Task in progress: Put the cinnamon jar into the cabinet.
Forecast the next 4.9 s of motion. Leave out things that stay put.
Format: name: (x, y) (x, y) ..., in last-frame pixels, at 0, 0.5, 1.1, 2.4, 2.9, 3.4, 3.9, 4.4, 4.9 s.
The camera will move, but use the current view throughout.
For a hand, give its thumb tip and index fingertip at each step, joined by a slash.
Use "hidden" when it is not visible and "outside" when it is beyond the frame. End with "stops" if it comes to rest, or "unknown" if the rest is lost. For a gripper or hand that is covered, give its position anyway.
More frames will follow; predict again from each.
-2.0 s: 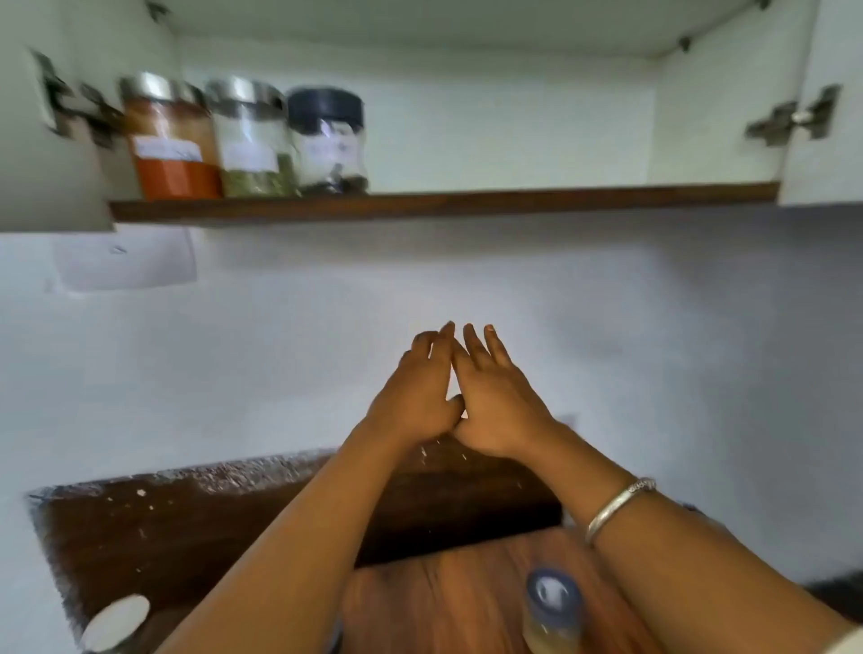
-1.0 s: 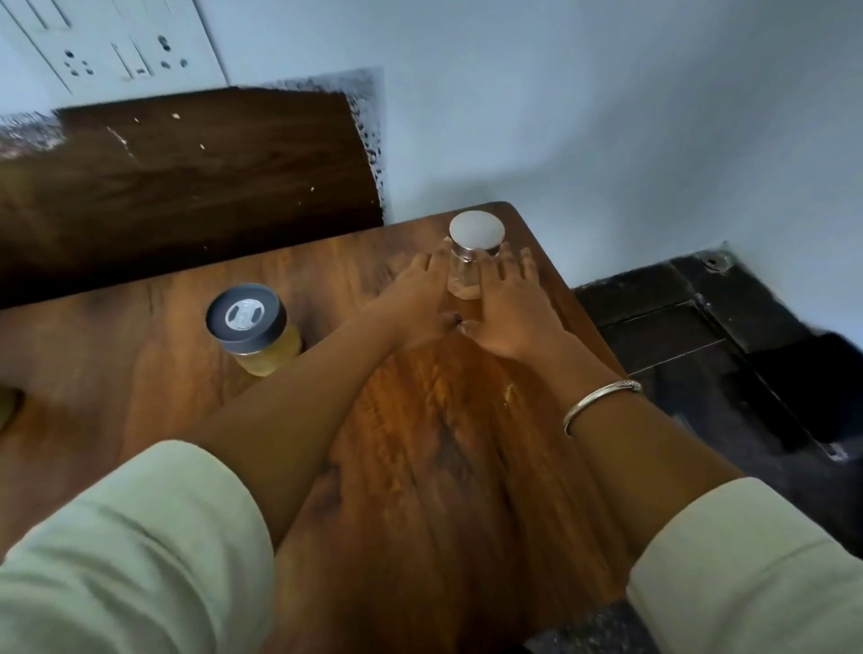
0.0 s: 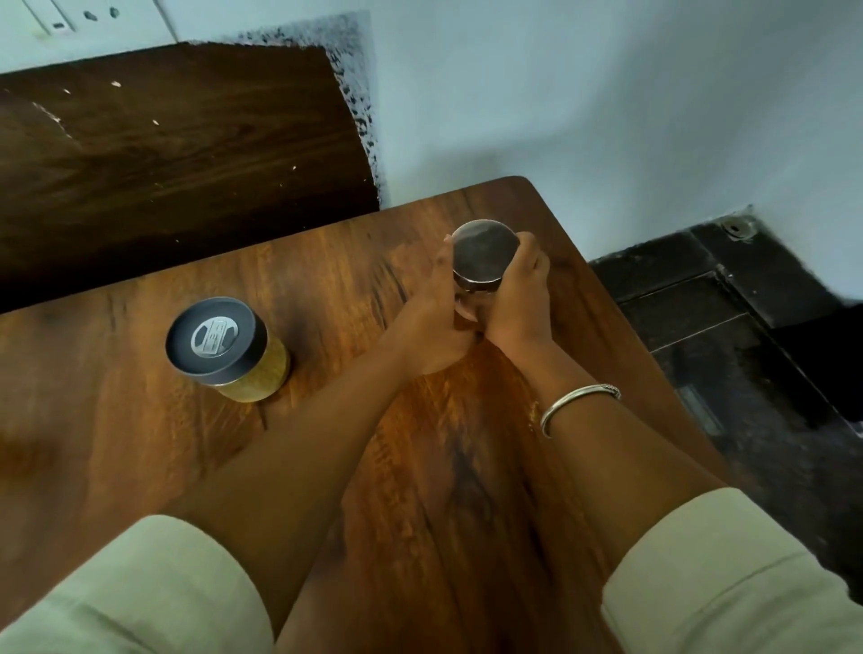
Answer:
cinnamon jar with silver lid: (481, 270) (316, 256) hidden hidden hidden hidden hidden hidden hidden
left hand: (477, 329)/(450, 244) (347, 338)/(256, 185) unknown
right hand: (456, 283)/(515, 229) (256, 256)/(387, 173) unknown

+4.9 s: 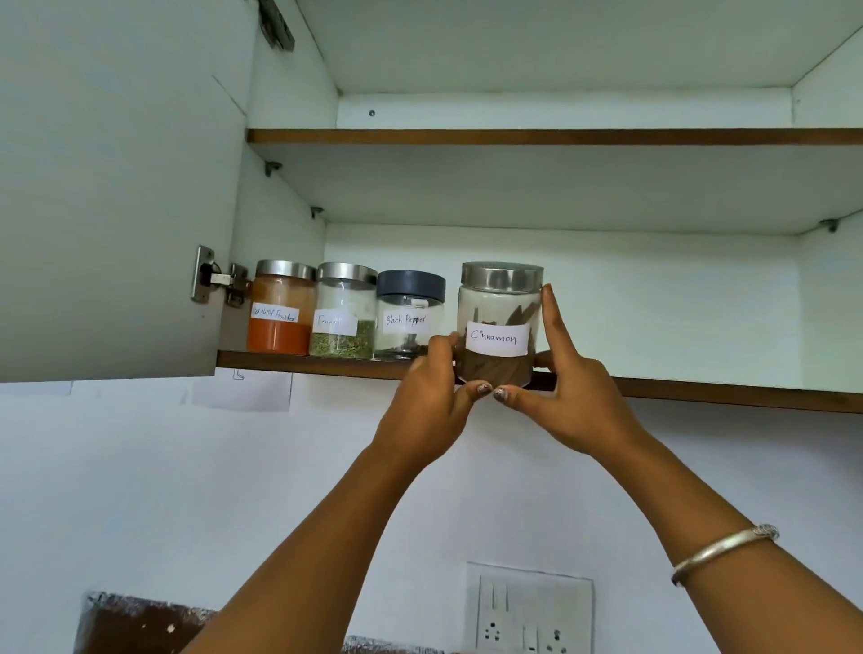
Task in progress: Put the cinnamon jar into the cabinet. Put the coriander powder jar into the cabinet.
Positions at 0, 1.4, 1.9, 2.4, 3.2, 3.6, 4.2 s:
cinnamon jar with silver lid: (498, 325) (478, 318) (480, 319) hidden hidden hidden hidden
left hand: (487, 378)/(464, 332) (474, 379)/(455, 342) (496, 476)/(478, 376) outside outside outside outside
right hand: (487, 387)/(550, 280) (487, 358)/(515, 364) (479, 493)/(514, 387) outside outside outside outside

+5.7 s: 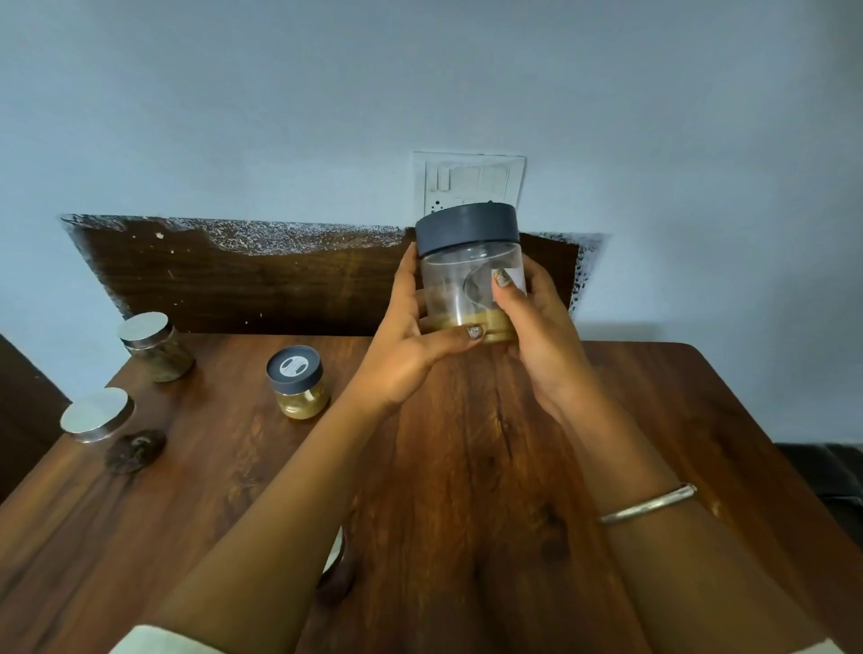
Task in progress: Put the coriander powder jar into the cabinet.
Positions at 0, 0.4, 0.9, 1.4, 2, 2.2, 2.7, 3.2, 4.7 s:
coriander powder jar with dark lid: (471, 272) (472, 278) (479, 268) (483, 272) (486, 275) (489, 270) (500, 230) outside outside
left hand: (480, 338)/(432, 245) (489, 343)/(425, 240) (490, 331)/(420, 221) (479, 340)/(426, 222) (473, 348)/(430, 206) (473, 343)/(433, 205) (491, 310)/(436, 175) (511, 21)/outside outside
right hand: (485, 271)/(491, 253) (483, 281)/(493, 253) (463, 292)/(514, 239) (485, 333)/(545, 221) (494, 354)/(541, 219) (495, 347)/(549, 208) (501, 313)/(570, 152) (530, 31)/outside outside

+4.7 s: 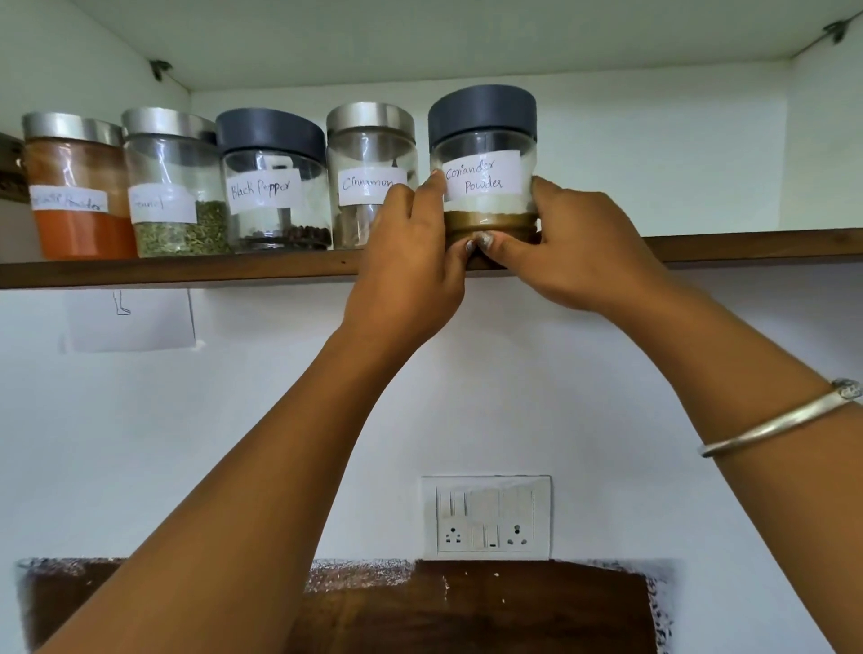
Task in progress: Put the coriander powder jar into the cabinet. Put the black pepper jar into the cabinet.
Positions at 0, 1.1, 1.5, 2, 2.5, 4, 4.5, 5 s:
coriander powder jar with dark lid: (484, 163) (461, 171) (441, 184) hidden hidden hidden hidden hidden
left hand: (467, 235)/(439, 161) (451, 282)/(445, 228) (327, 502)/(319, 374) outside outside unknown
right hand: (481, 227)/(506, 189) (458, 239)/(532, 178) (301, 480)/(336, 360) outside outside unknown

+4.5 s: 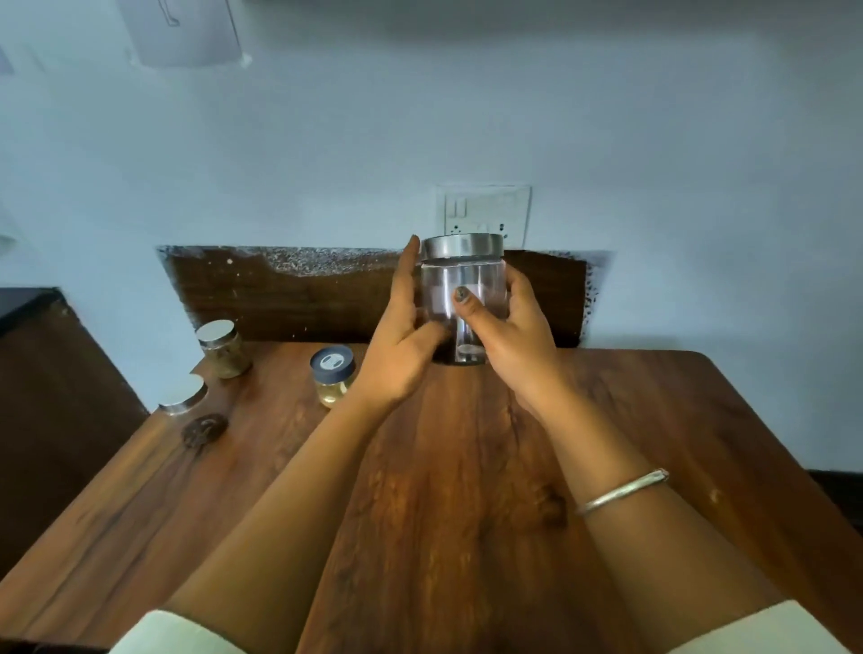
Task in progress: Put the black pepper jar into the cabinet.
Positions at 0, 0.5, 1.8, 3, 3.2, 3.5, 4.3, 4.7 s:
black pepper jar with silver lid: (464, 298) (502, 260) (489, 252) (440, 242) (429, 240) (425, 239) (531, 152) outside
left hand: (446, 328)/(417, 243) (505, 307)/(457, 216) (492, 319)/(452, 232) (430, 292)/(384, 196) (410, 290)/(381, 200) (402, 289)/(381, 200) (531, 203)/(493, 124) (608, 8)/outside
right hand: (452, 292)/(479, 257) (511, 267)/(520, 233) (502, 277)/(528, 236) (429, 279)/(471, 218) (422, 291)/(458, 215) (410, 291)/(462, 202) (535, 214)/(576, 111) (611, 5)/outside

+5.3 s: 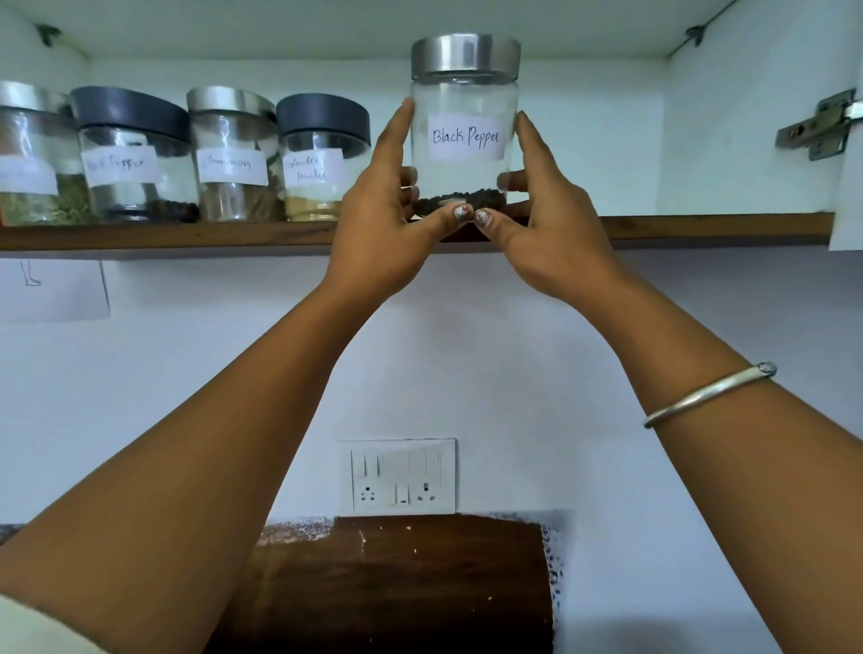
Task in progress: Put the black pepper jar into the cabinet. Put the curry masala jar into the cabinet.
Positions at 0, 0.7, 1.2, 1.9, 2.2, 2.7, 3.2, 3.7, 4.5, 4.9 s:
black pepper jar with silver lid: (462, 128) (444, 142) (426, 148) (411, 163) (411, 163) hidden hidden hidden hidden hidden
left hand: (463, 202)/(405, 101) (439, 193)/(411, 179) (426, 203)/(404, 182) (364, 306)/(367, 214) (232, 432)/(241, 343) outside/(116, 633) outside outside outside outside
right hand: (472, 213)/(516, 109) (462, 199)/(489, 188) (455, 202)/(471, 211) (361, 290)/(388, 205) (211, 412)/(251, 335) outside/(133, 627) outside outside outside outside

